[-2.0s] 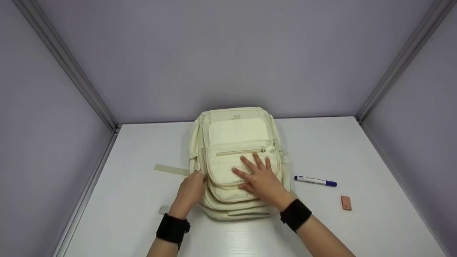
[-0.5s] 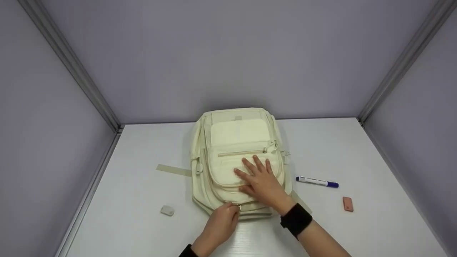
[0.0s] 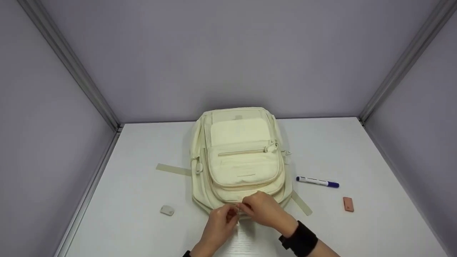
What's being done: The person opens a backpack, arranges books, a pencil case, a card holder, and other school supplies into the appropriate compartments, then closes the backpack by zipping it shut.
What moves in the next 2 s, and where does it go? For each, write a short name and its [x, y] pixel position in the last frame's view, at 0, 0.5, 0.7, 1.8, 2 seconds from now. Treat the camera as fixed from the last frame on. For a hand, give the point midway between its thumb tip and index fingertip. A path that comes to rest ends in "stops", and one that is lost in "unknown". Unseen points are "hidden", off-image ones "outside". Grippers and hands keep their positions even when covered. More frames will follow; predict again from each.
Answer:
left hand: [240, 212] [241, 214] [236, 201] [238, 196] [238, 195]
right hand: [242, 205] [242, 210] [243, 211] [265, 204] [273, 201]

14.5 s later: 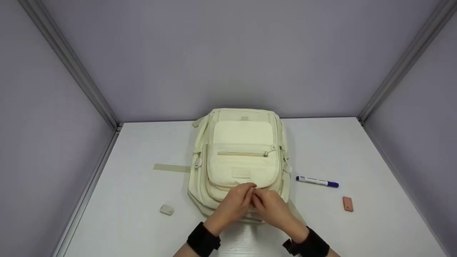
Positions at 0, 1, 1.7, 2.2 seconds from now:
left hand: [256, 186] [250, 192] [225, 188] [207, 182]
right hand: [251, 196] [258, 184] stops

